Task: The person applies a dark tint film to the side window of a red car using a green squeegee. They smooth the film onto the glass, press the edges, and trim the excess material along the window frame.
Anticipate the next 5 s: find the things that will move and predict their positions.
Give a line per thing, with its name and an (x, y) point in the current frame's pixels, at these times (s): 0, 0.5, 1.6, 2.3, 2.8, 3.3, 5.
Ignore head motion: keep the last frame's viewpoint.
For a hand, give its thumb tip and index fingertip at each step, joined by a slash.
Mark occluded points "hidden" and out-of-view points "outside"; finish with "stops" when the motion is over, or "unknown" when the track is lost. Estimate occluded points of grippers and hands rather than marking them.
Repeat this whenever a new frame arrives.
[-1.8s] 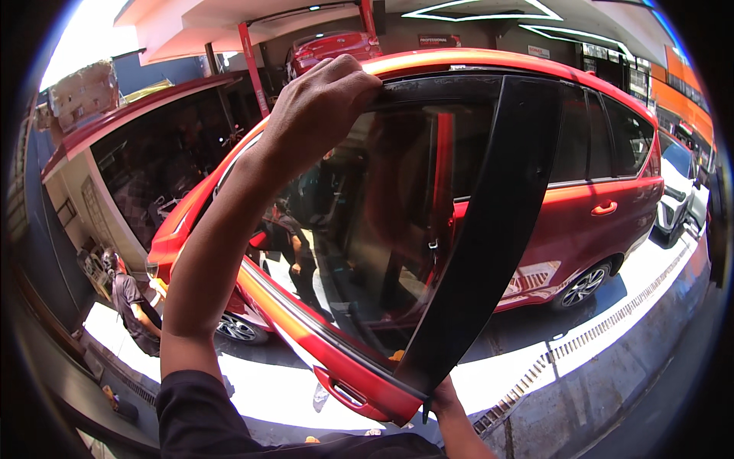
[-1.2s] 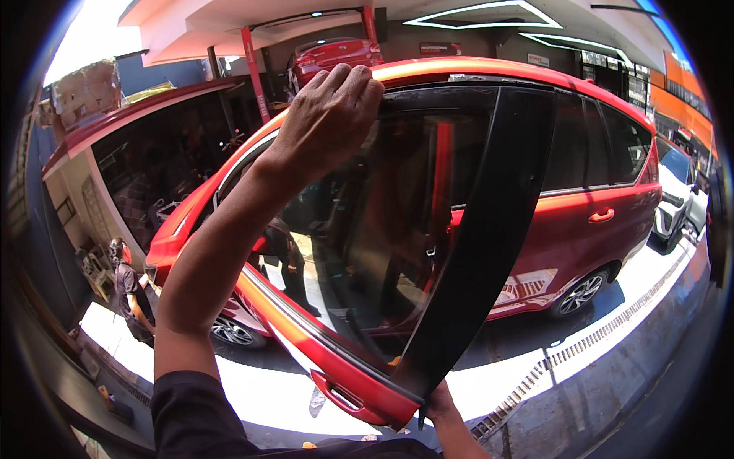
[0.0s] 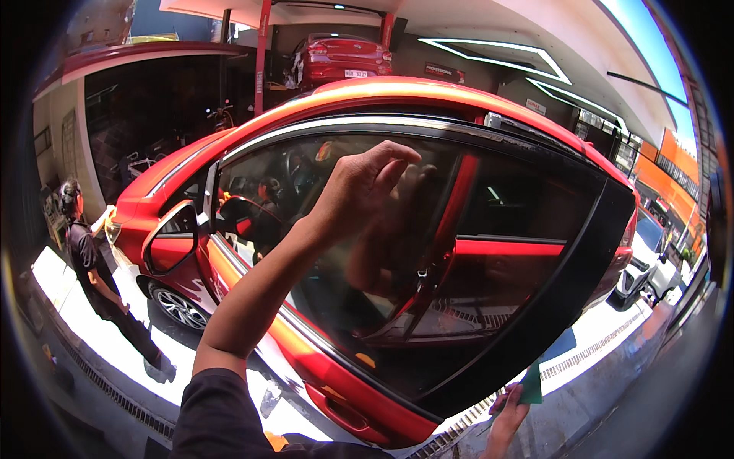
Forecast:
green triangular squeegee: (531, 387) (494, 235) (502, 179) (569, 144) (532, 169) (518, 152) (562, 339)
red car door with tinted window: (350, 301) (332, 283) (321, 298) (332, 301) (327, 309) (333, 306) (348, 296)
left hand: (401, 164)/(411, 156) (432, 135)/(433, 115) (478, 163)/(456, 130) (482, 172)/(461, 121) (468, 171)/(456, 121) (492, 162)/(465, 127) (493, 146)/(484, 133)
right hand: (521, 389)/(510, 389) (510, 210)/(489, 235) (491, 149)/(491, 174) (553, 169)/(574, 149) (555, 213)/(560, 153) (524, 220)/(559, 148) (557, 337)/(548, 336)

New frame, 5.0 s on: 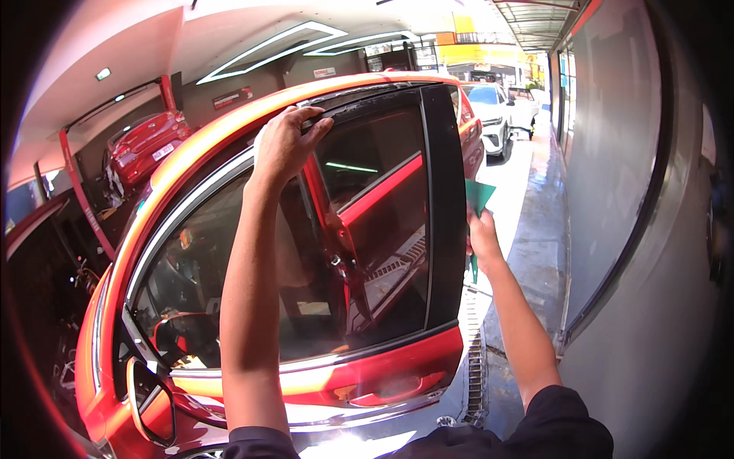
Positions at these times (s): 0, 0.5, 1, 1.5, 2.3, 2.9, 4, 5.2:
green triangular squeegee: (477, 202) (464, 228) (464, 230) (468, 229) (456, 235) (466, 232) stops
red car door with tinted window: (315, 304) (350, 283) (369, 270) (365, 273) (372, 265) (334, 276) (347, 273) (354, 264)
left hand: (332, 120)/(319, 117) (316, 118)/(316, 111) (305, 117)/(311, 108) (314, 116)/(319, 121) (315, 106)/(316, 97) (417, 329)/(419, 316) (334, 101)/(332, 99) (342, 99)/(339, 97)
right hand: (472, 203)/(467, 209) (449, 257)/(436, 246) (442, 251)/(437, 248) (444, 251)/(435, 247) (442, 261)/(425, 249) (450, 252)/(434, 246) (446, 256)/(442, 252) (451, 260)/(433, 250)

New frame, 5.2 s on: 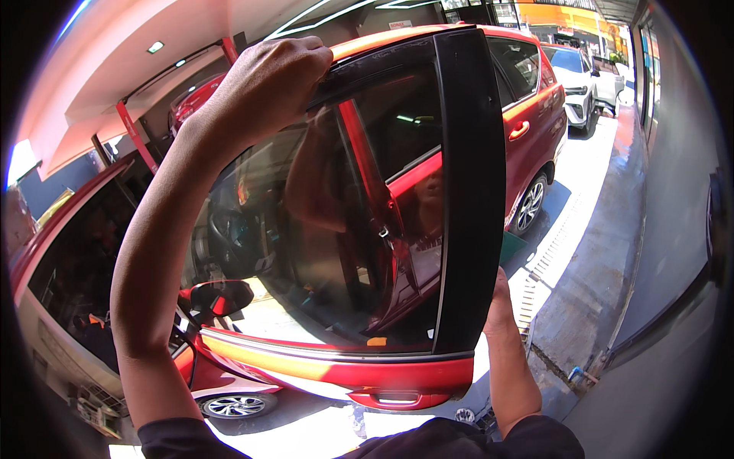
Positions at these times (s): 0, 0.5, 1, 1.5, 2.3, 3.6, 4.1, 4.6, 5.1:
left hand: (318, 71)/(316, 68) (314, 76)/(312, 71) (305, 76)/(311, 73) (319, 72)/(313, 70) (325, 69)/(309, 67) (300, 56)/(294, 65) (312, 79)/(310, 74) (319, 75)/(316, 68) (309, 78)/(300, 76)
right hand: (478, 285)/(463, 262) (474, 269)/(468, 267) (474, 276)/(465, 266) (473, 265)/(465, 261) (475, 264)/(462, 262) (469, 272)/(463, 267) (468, 279)/(461, 268) (470, 269)/(465, 267) (471, 268)/(465, 266)

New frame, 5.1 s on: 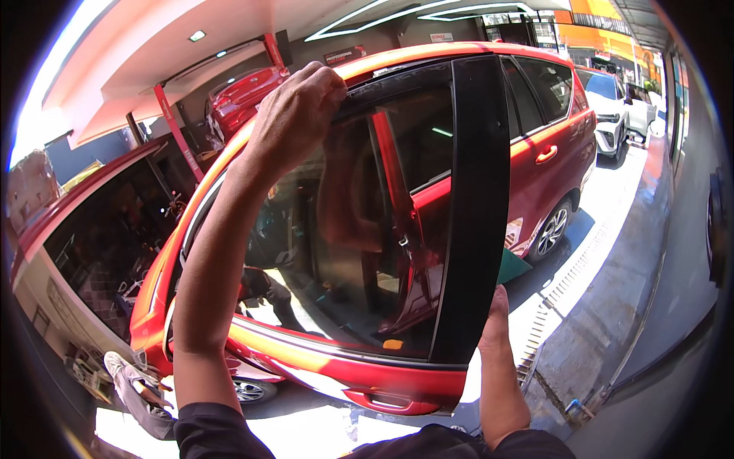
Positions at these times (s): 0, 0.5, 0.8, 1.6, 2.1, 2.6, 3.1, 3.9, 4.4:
green triangular squeegee: (513, 267) (516, 266) (517, 268) (349, 374) (299, 413) (280, 437) (222, 445) (104, 423) (93, 386)
left hand: (340, 91)/(333, 88) (346, 93)/(348, 78) (277, 64)/(273, 58) (358, 422)/(363, 412) outside/(262, 455) outside unknown
right hand: (475, 280)/(470, 277) (478, 280)/(475, 279) (489, 281)/(481, 269) (338, 380)/(337, 377) (300, 425)/(303, 424) (282, 438)/(286, 437) (224, 448)/(229, 448) (101, 413)/(105, 426) (93, 380)/(95, 390)

